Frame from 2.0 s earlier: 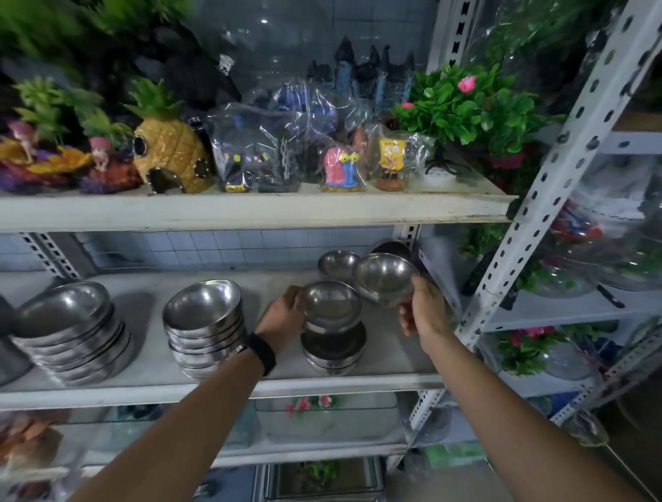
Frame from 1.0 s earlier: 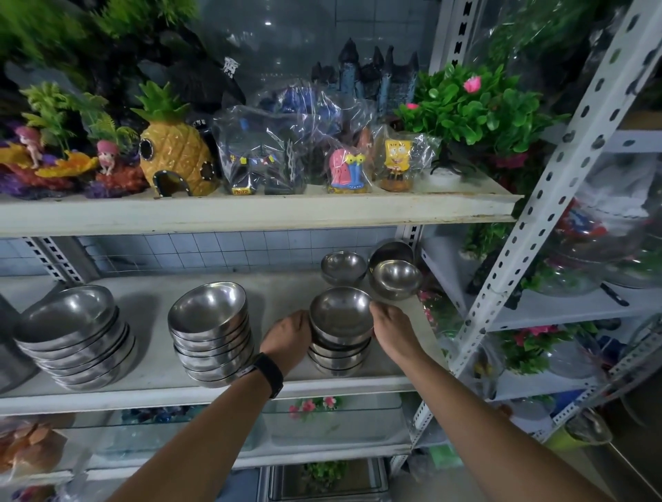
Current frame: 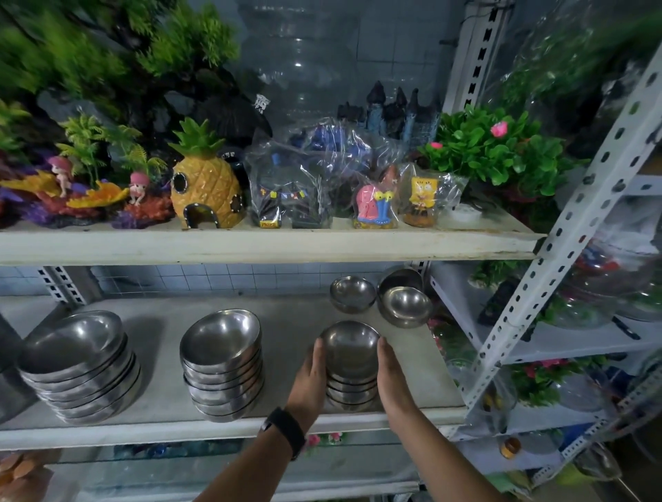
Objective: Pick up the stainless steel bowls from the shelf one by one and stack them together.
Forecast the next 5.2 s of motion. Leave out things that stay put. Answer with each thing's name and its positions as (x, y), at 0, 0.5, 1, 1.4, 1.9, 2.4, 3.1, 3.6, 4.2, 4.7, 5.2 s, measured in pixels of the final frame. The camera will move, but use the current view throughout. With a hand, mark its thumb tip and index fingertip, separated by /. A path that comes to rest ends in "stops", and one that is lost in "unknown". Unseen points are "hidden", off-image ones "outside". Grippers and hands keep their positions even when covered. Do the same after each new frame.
left hand: (319, 338)/(335, 342) (323, 333)/(328, 338) (315, 331)/(327, 337) (310, 346)/(324, 338) (316, 341)/(324, 340) (318, 336)/(328, 331) (345, 287)/(319, 310) (343, 287)/(324, 307) (343, 290)/(329, 306) (347, 294)/(334, 305) (326, 297)/(325, 306)
right hand: (381, 337)/(377, 335) (383, 345)/(368, 335) (373, 349)/(361, 352) (379, 338)/(363, 334) (379, 340)/(361, 337) (377, 334)/(372, 342) (390, 296)/(410, 306) (394, 289)/(411, 293) (401, 281)/(413, 277) (409, 279)/(412, 268) (415, 264)/(412, 271)

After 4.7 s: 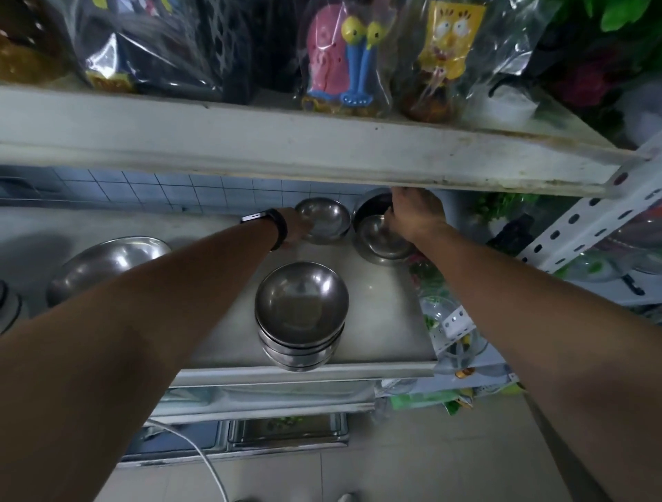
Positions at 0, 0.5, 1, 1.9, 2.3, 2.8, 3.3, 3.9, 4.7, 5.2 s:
shallow stainless steel bowl: (323, 219) (309, 227) (293, 209) (285, 225) (278, 230) (272, 227) (286, 213) (294, 235) (297, 283) (304, 303)
shallow stainless steel bowl: (375, 210) (375, 210) (375, 198) (334, 236) (333, 235) (329, 232) (361, 196) (377, 203) (361, 209) (323, 253)
left hand: (313, 221)/(297, 233) (286, 223)/(285, 233) (276, 191)/(269, 198) (258, 216)/(259, 218) (252, 225)/(255, 231) (243, 222)/(246, 229) (253, 208)/(258, 209) (248, 221)/(261, 228) (254, 261)/(261, 269) (251, 264)/(260, 274)
right hand: (393, 207)/(398, 193) (404, 188)/(398, 197) (401, 158)/(410, 155) (348, 225)/(359, 231) (351, 228)/(365, 226) (359, 225)/(357, 225) (395, 183)/(395, 186) (413, 202)/(394, 207) (401, 211)/(378, 213) (368, 243)/(349, 257)

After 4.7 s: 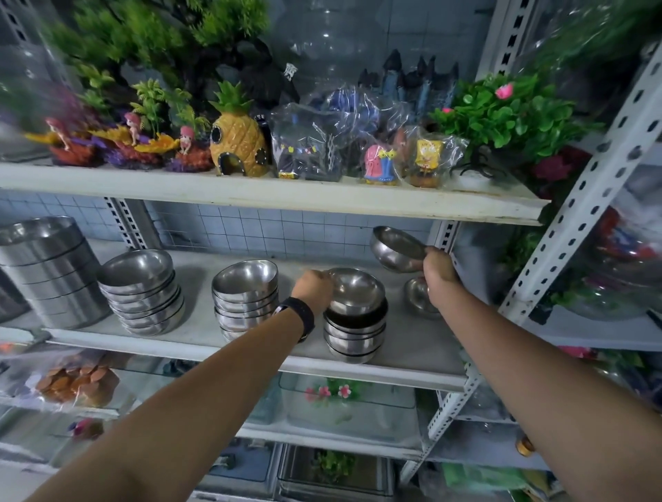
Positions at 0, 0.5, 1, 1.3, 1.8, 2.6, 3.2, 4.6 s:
shallow stainless steel bowl: (353, 292) (357, 308) (354, 318) hidden hidden hidden hidden hidden
shallow stainless steel bowl: (399, 249) (370, 276) (356, 290) (354, 294) stops
left hand: (326, 276)/(329, 285) (323, 279)/(327, 290) (320, 264)/(329, 299) (331, 260)/(338, 289) (326, 278)/(337, 293) (328, 276)/(339, 292) (328, 275)/(340, 291) (330, 271)/(335, 293)
right hand: (428, 250)/(412, 253) (403, 270)/(389, 278) (389, 274)/(380, 276) (388, 280)/(377, 282) (385, 281)/(375, 285) (384, 284)/(374, 290) (385, 283)/(374, 287) (437, 298)/(454, 319)

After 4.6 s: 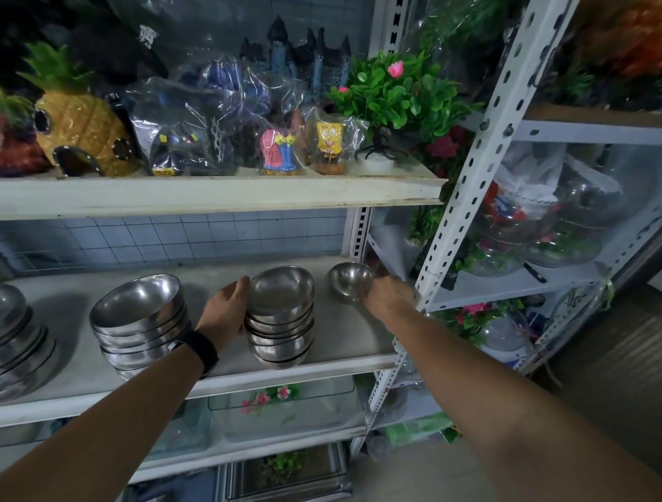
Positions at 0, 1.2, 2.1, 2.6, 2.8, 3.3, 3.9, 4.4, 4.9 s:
shallow stainless steel bowl: (352, 282) (327, 269) (302, 242) (274, 277) (274, 285) (274, 286) (273, 291) stops
left hand: (245, 275)/(255, 298) (242, 286)/(246, 315) (239, 283)/(250, 301) (233, 281)/(252, 308) (230, 281)/(249, 308) (231, 273)/(248, 289) (237, 265)/(239, 273) (231, 248)/(223, 252) (91, 265)/(75, 289)
right hand: (360, 282)/(378, 300) (341, 266)/(353, 267) (332, 237)/(321, 246) (304, 256)/(306, 271) (309, 268)/(313, 288) (313, 268)/(316, 287) (308, 257)/(312, 274) (292, 238)/(304, 249) (175, 247)/(201, 261)

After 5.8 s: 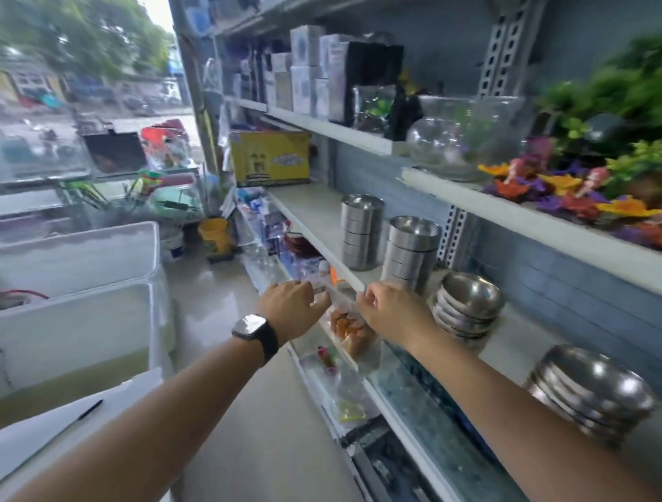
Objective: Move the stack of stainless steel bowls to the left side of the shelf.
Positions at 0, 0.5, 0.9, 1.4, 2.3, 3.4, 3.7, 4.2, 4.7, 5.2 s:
tall stack of deep steel bowls: (361, 232) (361, 232) (361, 232) (361, 232) (358, 226) (345, 215) (326, 201) (295, 184) (286, 172) (285, 169)
left hand: (330, 290)/(308, 306) (269, 247)/(253, 263) (279, 232)/(266, 246) (316, 216)/(312, 225) (333, 205)/(352, 207) (327, 221)/(340, 206) (311, 208)/(322, 197) (281, 189)/(292, 177) (275, 181)/(283, 169) (274, 178)/(283, 167)
right hand: (359, 294)/(369, 306) (297, 253)/(307, 261) (301, 244)/(312, 251) (333, 242)/(347, 258) (339, 224)/(373, 224) (320, 218)/(353, 206) (303, 203)/(335, 195) (279, 194)/(302, 180) (270, 178)/(294, 168) (270, 176)/(293, 166)

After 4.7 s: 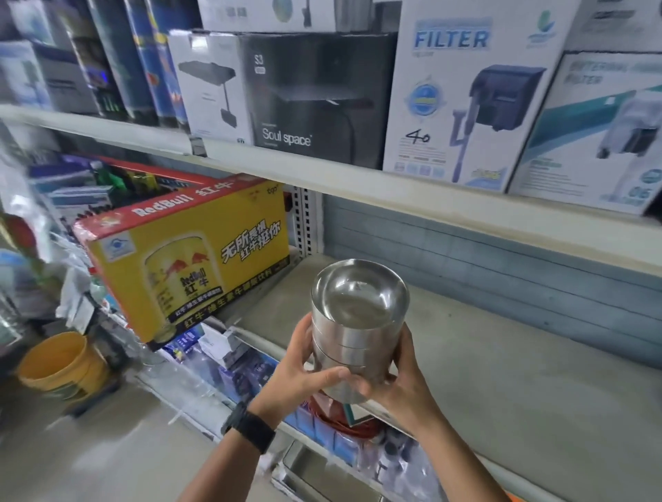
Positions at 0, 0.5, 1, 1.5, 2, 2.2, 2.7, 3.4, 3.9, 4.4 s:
tall stack of deep steel bowls: (357, 327) (312, 297) (274, 282) (268, 278) (263, 277) (263, 278) (264, 279) (259, 279) stops
left hand: (349, 374)/(325, 312) (297, 334)/(290, 285) (257, 307)/(257, 268) (256, 302)/(254, 266) (251, 300)/(252, 266) (254, 305)/(252, 268) (258, 315)/(253, 270) (246, 316)/(250, 269) (249, 316)/(248, 268) (253, 318)/(250, 323)
right hand: (343, 381)/(380, 313) (290, 337)/(334, 288) (257, 315)/(302, 276) (249, 306)/(295, 271) (244, 307)/(290, 272) (245, 308)/(291, 273) (249, 313)/(292, 277) (249, 316)/(296, 278) (249, 315)/(297, 280) (320, 339)/(341, 330)

